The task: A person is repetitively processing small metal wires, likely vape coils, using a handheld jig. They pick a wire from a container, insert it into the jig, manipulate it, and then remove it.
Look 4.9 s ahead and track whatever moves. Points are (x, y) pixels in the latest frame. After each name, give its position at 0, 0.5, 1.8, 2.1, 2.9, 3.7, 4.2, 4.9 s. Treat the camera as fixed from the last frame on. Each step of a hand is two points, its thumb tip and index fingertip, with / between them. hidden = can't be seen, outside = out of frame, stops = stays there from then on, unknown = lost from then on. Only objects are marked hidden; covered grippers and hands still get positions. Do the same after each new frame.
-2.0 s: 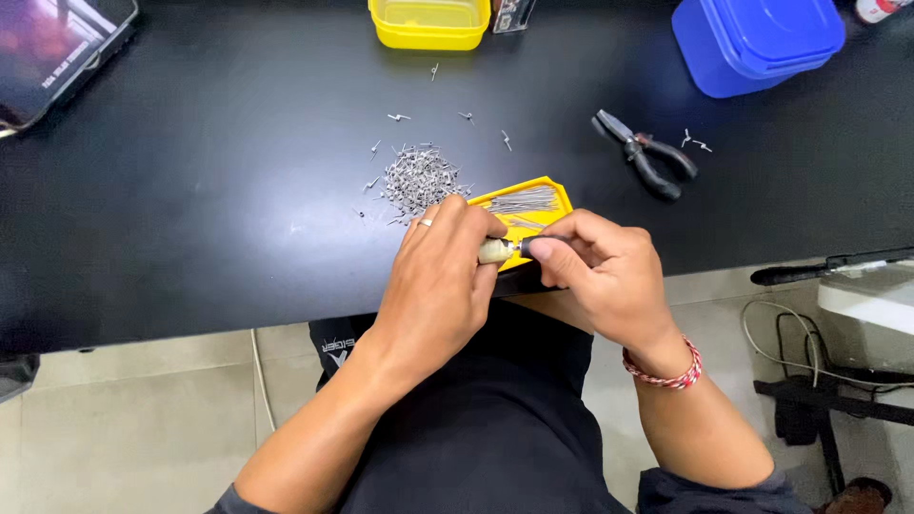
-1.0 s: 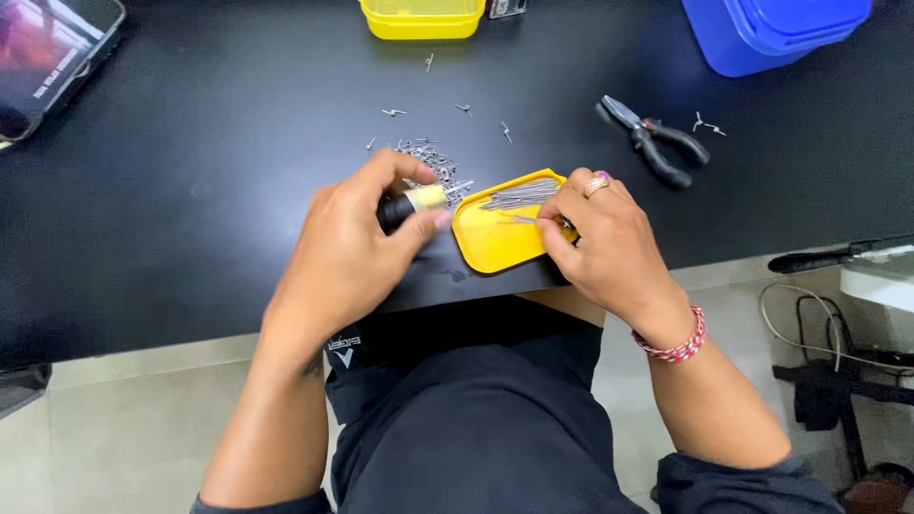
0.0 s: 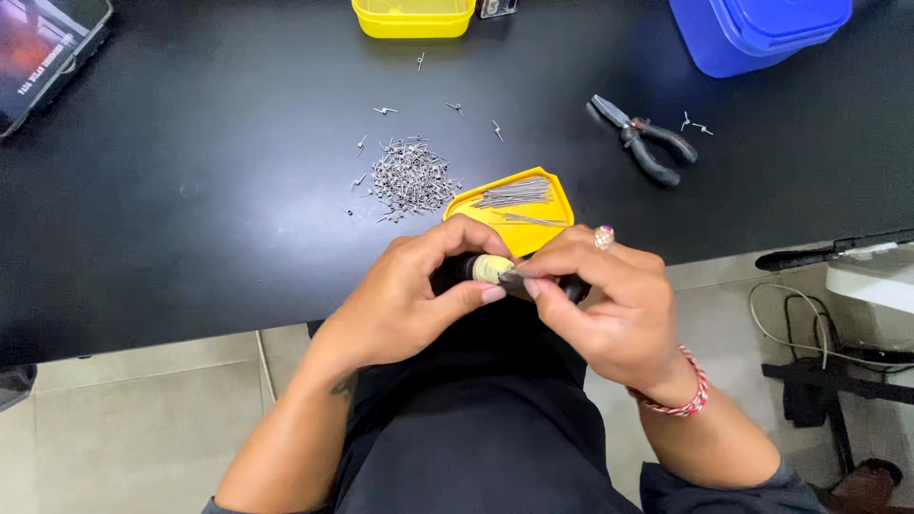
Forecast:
black coil jig with pale yellow tip: (480, 268) (468, 257) (483, 269) (488, 265) (484, 253) (468, 231) (374, 180) (379, 179)
black cylindrical winding tool: (568, 288) (540, 258) (544, 265) (526, 254) (530, 246) (586, 206) (594, 225) (576, 224)
thin metal wire: (514, 277) (502, 263) (506, 273) (507, 261) (501, 247) (511, 220) hidden hidden
left hand: (499, 290)/(518, 259) (479, 268)/(498, 245) (489, 280)/(499, 266) (484, 277)/(497, 248) (470, 257)/(499, 236) (486, 243)/(477, 213) (388, 200)/(342, 197) (390, 205)/(381, 171)
right hand: (528, 279)/(522, 284) (522, 270)/(526, 253) (534, 272)/(542, 240) (536, 255)/(542, 258) (524, 259)/(538, 237) (568, 228)/(577, 192) (560, 214)/(558, 214) (551, 214)/(550, 216)

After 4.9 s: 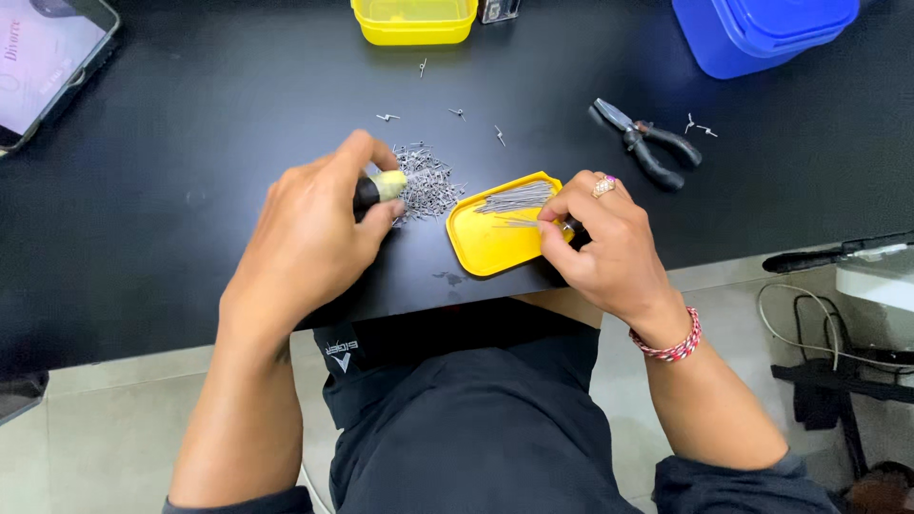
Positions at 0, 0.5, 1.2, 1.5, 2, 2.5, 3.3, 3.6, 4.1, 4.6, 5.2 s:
black coil jig with pale yellow tip: (378, 187) (477, 289) (470, 277) (459, 265) (479, 270) (484, 267) (491, 258) (502, 253) (472, 238) (378, 190) (448, 234)
black cylindrical winding tool: (576, 230) (567, 315) (559, 299) (539, 258) (532, 260) (534, 255) (535, 251) (538, 246) (589, 213) (587, 232) (587, 237)
thin metal wire: (523, 223) (513, 306) (504, 278) (497, 265) (502, 272) (507, 264) (506, 252) (510, 251) (515, 227) hidden hidden
left hand: (390, 212)/(381, 179) (483, 301)/(514, 283) (505, 296)/(503, 262) (478, 279)/(490, 253) (487, 283)/(500, 264) (485, 282)/(490, 255) (478, 253)/(506, 244) (484, 254)/(521, 235) (494, 250)/(481, 219) (384, 209)/(349, 204) (462, 252)/(472, 216)
right hand: (550, 219)/(550, 221) (530, 295)/(535, 311) (511, 284)/(507, 282) (532, 277)/(531, 253) (539, 262)/(520, 275) (536, 268)/(534, 241) (530, 261)/(544, 244) (547, 236)/(548, 271) (565, 236)/(572, 200) (555, 223)/(555, 223) (552, 226)/(559, 233)

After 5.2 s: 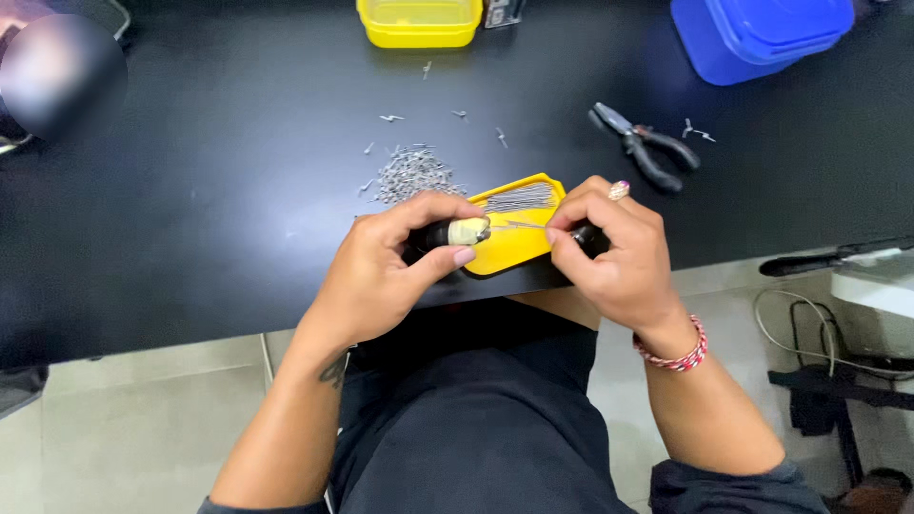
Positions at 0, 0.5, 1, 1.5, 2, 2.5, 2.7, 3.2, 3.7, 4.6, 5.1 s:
black coil jig with pale yellow tip: (454, 233) (488, 260) (481, 261) (470, 256) (486, 262) (471, 252) (468, 253) (474, 297) (478, 311) (472, 283) (458, 292)
black cylindrical winding tool: (590, 238) (582, 291) (573, 293) (547, 247) (538, 255) (537, 225) (587, 195) (553, 274) (583, 268) (562, 336) (562, 327)
thin metal wire: (526, 224) (527, 276) (517, 264) (496, 256) (509, 260) (504, 240) (506, 243) (512, 279) (518, 306) (512, 286) (502, 303)
left hand: (468, 251)/(478, 216) (491, 273)/(521, 247) (499, 281)/(507, 254) (480, 269)/(496, 245) (492, 273)/(502, 253) (494, 261)/(504, 244) (492, 261)/(504, 239) (495, 311)/(510, 310) (507, 331)/(508, 308) (496, 297)/(503, 266) (489, 308)/(498, 288)
right hand: (556, 227)/(563, 234) (550, 273)/(556, 284) (534, 283)/(519, 278) (549, 261)/(553, 245) (542, 270)/(553, 247) (544, 242)/(554, 246) (576, 214)/(612, 204) (538, 261)/(521, 250) (538, 282)/(527, 285) (525, 295)/(522, 296) (510, 317)/(517, 300)

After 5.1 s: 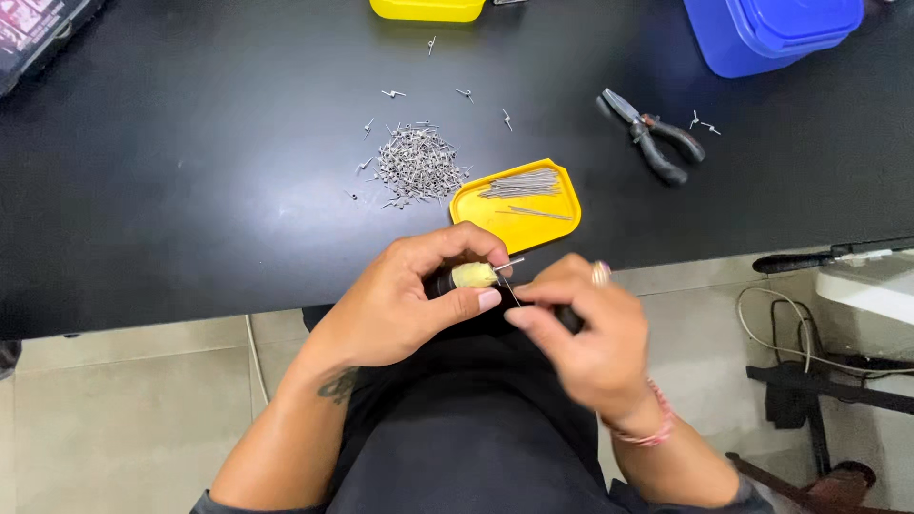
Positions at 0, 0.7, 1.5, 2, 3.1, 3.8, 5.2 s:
black coil jig with pale yellow tip: (464, 277) (481, 277) (494, 281) (500, 268) (462, 215) (409, 178) (489, 252)
black cylindrical winding tool: (568, 317) (541, 264) (541, 275) (543, 262) (639, 198) (573, 221) (578, 274)
thin metal wire: (510, 290) (514, 290) (514, 294) (515, 268) (508, 209) hidden hidden
thin metal wire: hidden hidden hidden hidden hidden (527, 210) (525, 254)
left hand: (496, 295)/(506, 275) (498, 291)/(515, 277) (488, 296)/(522, 264) (489, 272)/(522, 254) (481, 217)/(482, 203) (418, 209)/(410, 171) (522, 274)/(505, 241)
right hand: (515, 305)/(522, 288) (549, 270)/(539, 269) (551, 254)/(577, 314) (562, 231)/(555, 301) (619, 218)/(646, 187) (549, 208)/(552, 206) (530, 262)/(526, 260)

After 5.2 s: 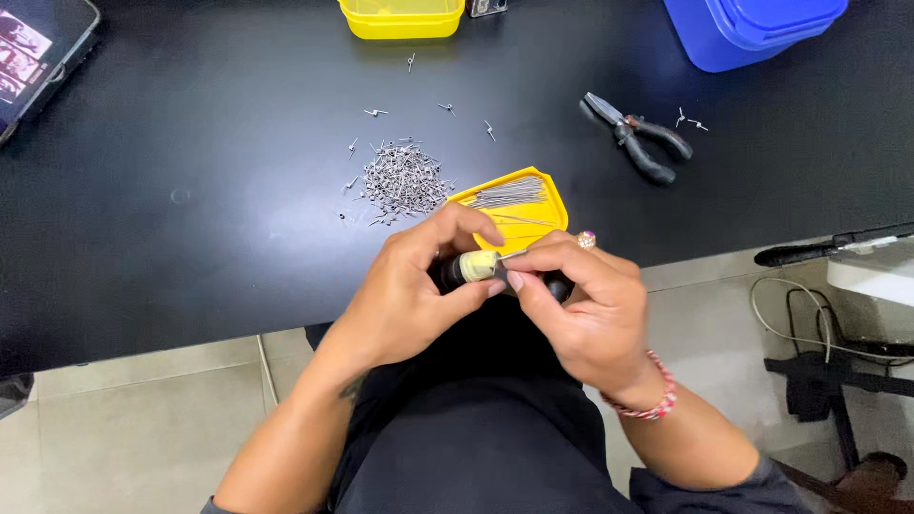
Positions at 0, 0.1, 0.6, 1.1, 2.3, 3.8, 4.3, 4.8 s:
black coil jig with pale yellow tip: (468, 267) (469, 265) (468, 256) (478, 264) (493, 255) (423, 228) (476, 267) (467, 265)
black cylindrical winding tool: (557, 284) (552, 288) (539, 246) (527, 254) (521, 247) (574, 227) (562, 293) (549, 289)
thin metal wire: hidden hidden hidden hidden hidden (510, 220) (514, 281) (500, 268)
left hand: (502, 287)/(483, 255) (504, 278)/(507, 254) (470, 269)/(489, 247) (480, 276)/(487, 255) (475, 255)/(515, 234) (449, 248)/(435, 200) (478, 281)/(510, 252) (496, 279)/(506, 250)
right hand: (509, 275)/(505, 274) (508, 269)/(506, 272) (539, 255)/(530, 233) (525, 277)/(533, 242) (545, 230)/(554, 285) (541, 213)/(544, 222) (528, 273)/(531, 285) (513, 270)/(505, 275)

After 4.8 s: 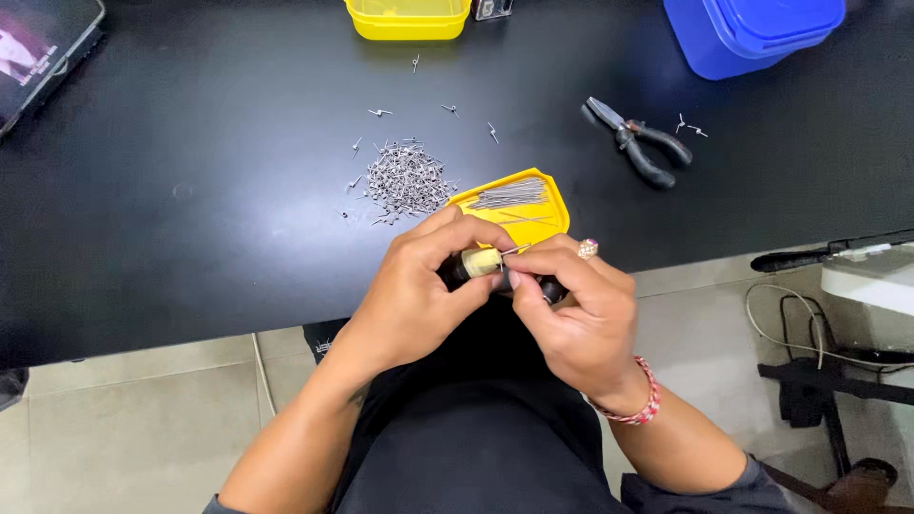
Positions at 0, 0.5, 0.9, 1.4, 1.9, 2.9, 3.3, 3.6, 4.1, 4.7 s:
black coil jig with pale yellow tip: (471, 264) (473, 255) (481, 264) (494, 256) (488, 248) (434, 198) (391, 191) (445, 239) (483, 269) (466, 258)
black cylindrical winding tool: (553, 288) (548, 245) (538, 260) (531, 249) (532, 241) (610, 202) (557, 223) (576, 238) (570, 293) (545, 271)
thin metal wire: (504, 267) (499, 259) (505, 269) (504, 256) (502, 242) (479, 178) hidden hidden hidden hidden
thin metal wire: hidden hidden hidden hidden hidden hidden (510, 220) (514, 222) (519, 283) (498, 252)
left hand: (499, 279)/(510, 250) (473, 268)/(492, 247) (488, 276)/(497, 259) (474, 260)/(507, 247) (473, 248)/(501, 234) (466, 211)/(455, 190) (411, 199)/(385, 192) (464, 253)/(462, 220) (486, 280)/(517, 257) (485, 268)/(497, 250)
right hand: (516, 270)/(508, 274) (537, 255)/(533, 235) (529, 263)/(538, 241) (548, 237)/(550, 288) (518, 263)/(537, 227) (598, 217)/(611, 184) (538, 212)/(541, 214) (546, 226)/(550, 231) (535, 278)/(539, 286) (519, 263)/(518, 263)

